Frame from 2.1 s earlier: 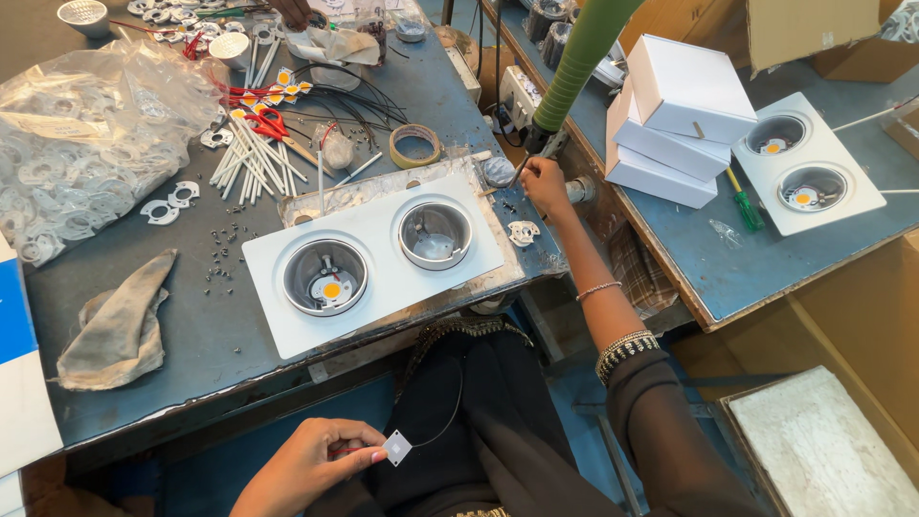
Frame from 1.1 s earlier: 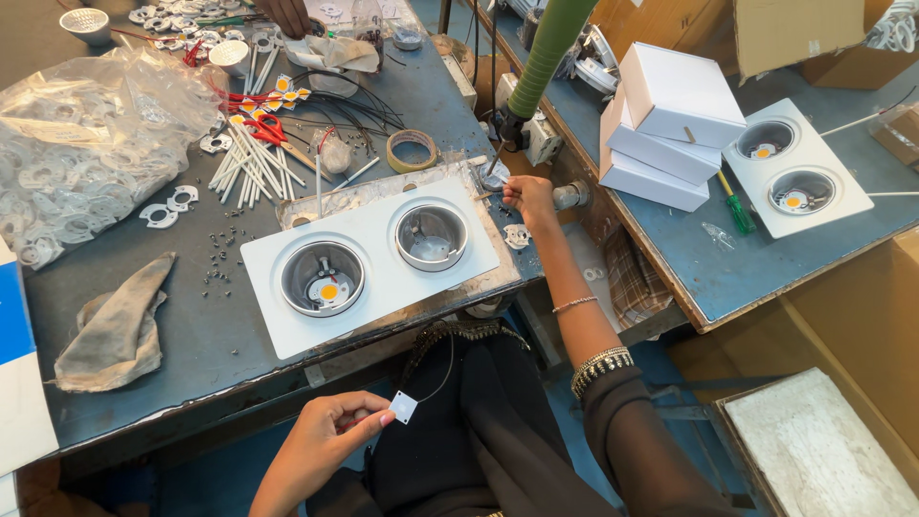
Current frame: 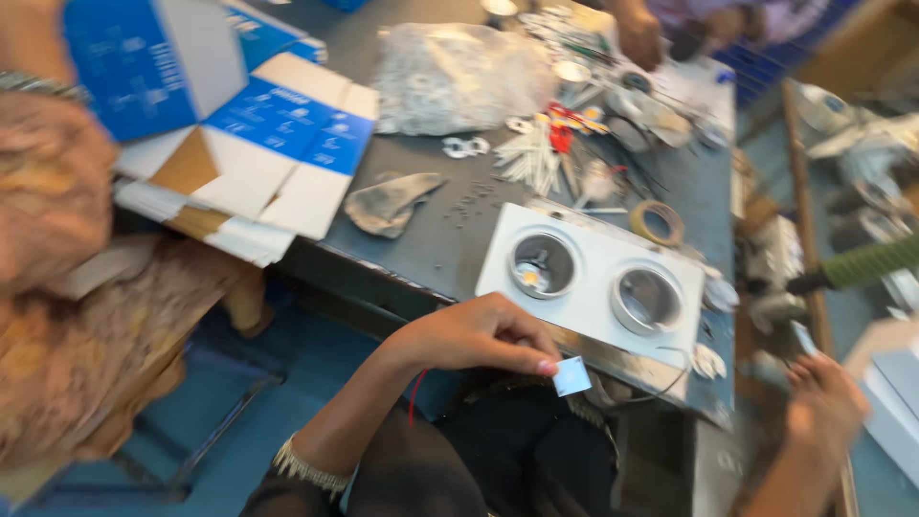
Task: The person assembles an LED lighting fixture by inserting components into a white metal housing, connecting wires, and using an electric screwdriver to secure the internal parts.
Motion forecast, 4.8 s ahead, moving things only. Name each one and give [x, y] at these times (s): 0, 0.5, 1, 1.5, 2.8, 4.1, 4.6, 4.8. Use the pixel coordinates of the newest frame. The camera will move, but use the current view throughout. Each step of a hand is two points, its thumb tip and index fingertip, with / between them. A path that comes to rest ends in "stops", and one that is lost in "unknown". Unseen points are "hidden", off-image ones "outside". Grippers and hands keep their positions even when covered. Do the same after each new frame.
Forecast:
square LED chip with red and black wires: [572, 376] [601, 317] [602, 321] [593, 318] stops
small flat paste applicator stick: [804, 340] [756, 321] [626, 336] [601, 335] [619, 332] [609, 336] [600, 338] [595, 340]
left hand: [545, 368]/[552, 369] [575, 319]/[582, 320] [577, 325]/[587, 326] [574, 323]/[584, 329] [571, 331]/[579, 336] [572, 325]/[577, 334] [572, 331]/[577, 337] [571, 332]/[576, 339]
right hand: [824, 358]/[820, 357] [794, 349]/[786, 337] [640, 360]/[650, 344] [608, 370]/[613, 345] [641, 351]/[641, 337] [618, 364]/[625, 350] [605, 368]/[609, 350] [602, 373]/[605, 353]

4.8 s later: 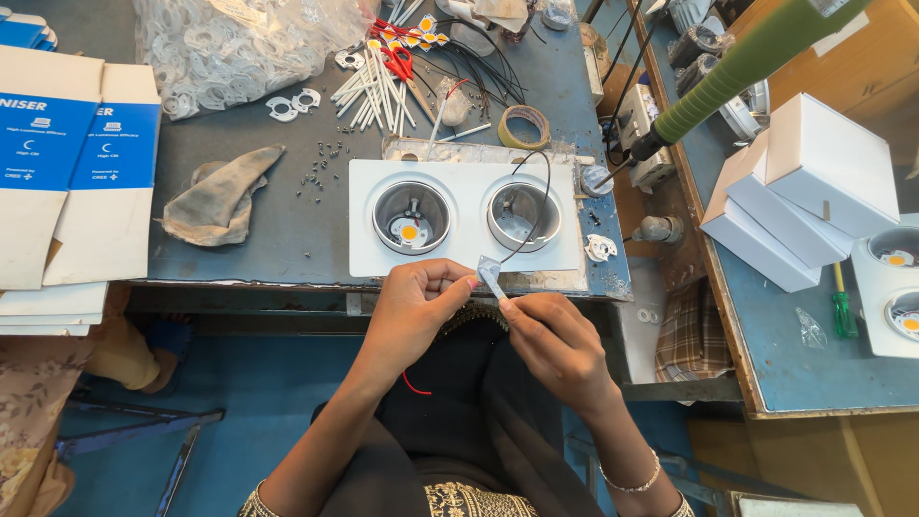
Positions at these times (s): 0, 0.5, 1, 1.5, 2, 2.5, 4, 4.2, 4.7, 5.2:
square LED chip with red and black wires: [488, 269] [495, 276] [497, 276] [498, 276] [485, 298] [463, 360] [485, 239] [538, 207] [524, 211] [514, 229]
small flat paste applicator stick: [495, 286] [514, 281] [506, 296] [528, 290] [697, 210] [612, 179] [579, 190] stops
left hand: [473, 283]/[481, 287] [478, 285]/[486, 290] [474, 279]/[487, 285] [478, 280]/[491, 284] [468, 300]/[481, 307] [446, 348]/[458, 358] [470, 220]/[478, 220] [516, 207]/[531, 196] [499, 215]/[489, 213] [489, 221]/[493, 219]
right hand: [511, 315]/[507, 297] [533, 303]/[534, 289] [525, 321]/[517, 304] [550, 311]/[551, 300] [695, 233]/[693, 229] [625, 184]/[627, 174] [588, 234]/[584, 196] [600, 223]/[582, 166] [576, 222]/[533, 209] [546, 226]/[516, 228]

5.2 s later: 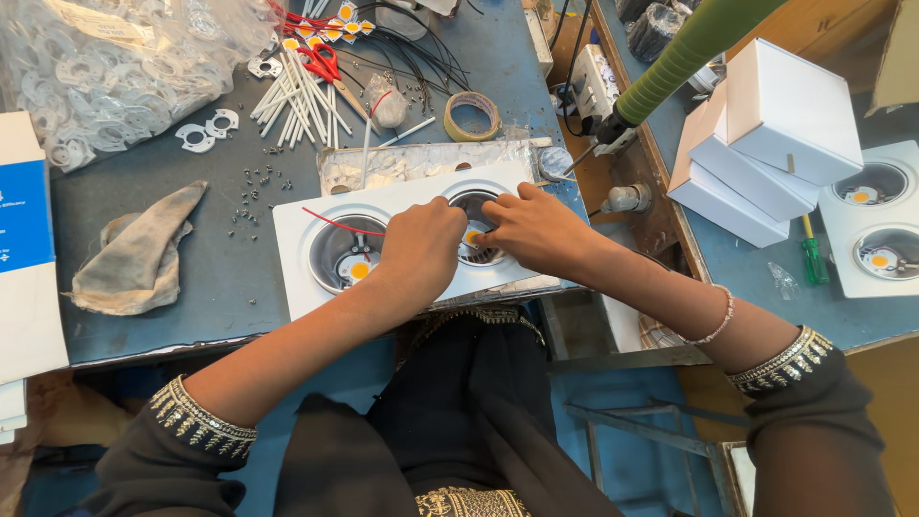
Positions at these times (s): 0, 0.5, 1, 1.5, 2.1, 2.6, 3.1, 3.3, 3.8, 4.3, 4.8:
white plastic LED holder ring: hidden hidden hidden hidden hidden outside [500, 215] [486, 234] [482, 238] stops
left hand: [441, 242]/[445, 238] [384, 155]/[379, 151] [211, 42]/[219, 27] [234, 29]/[234, 24] [179, 49]/[177, 39] outside [483, 210]/[481, 201] [472, 225]/[472, 218] [460, 235]/[459, 232] [460, 235]/[460, 227] [458, 248]/[456, 232]
right hand: [505, 237]/[473, 242] [512, 238]/[474, 241] [768, 291]/[748, 278] [533, 251]/[527, 247] stops

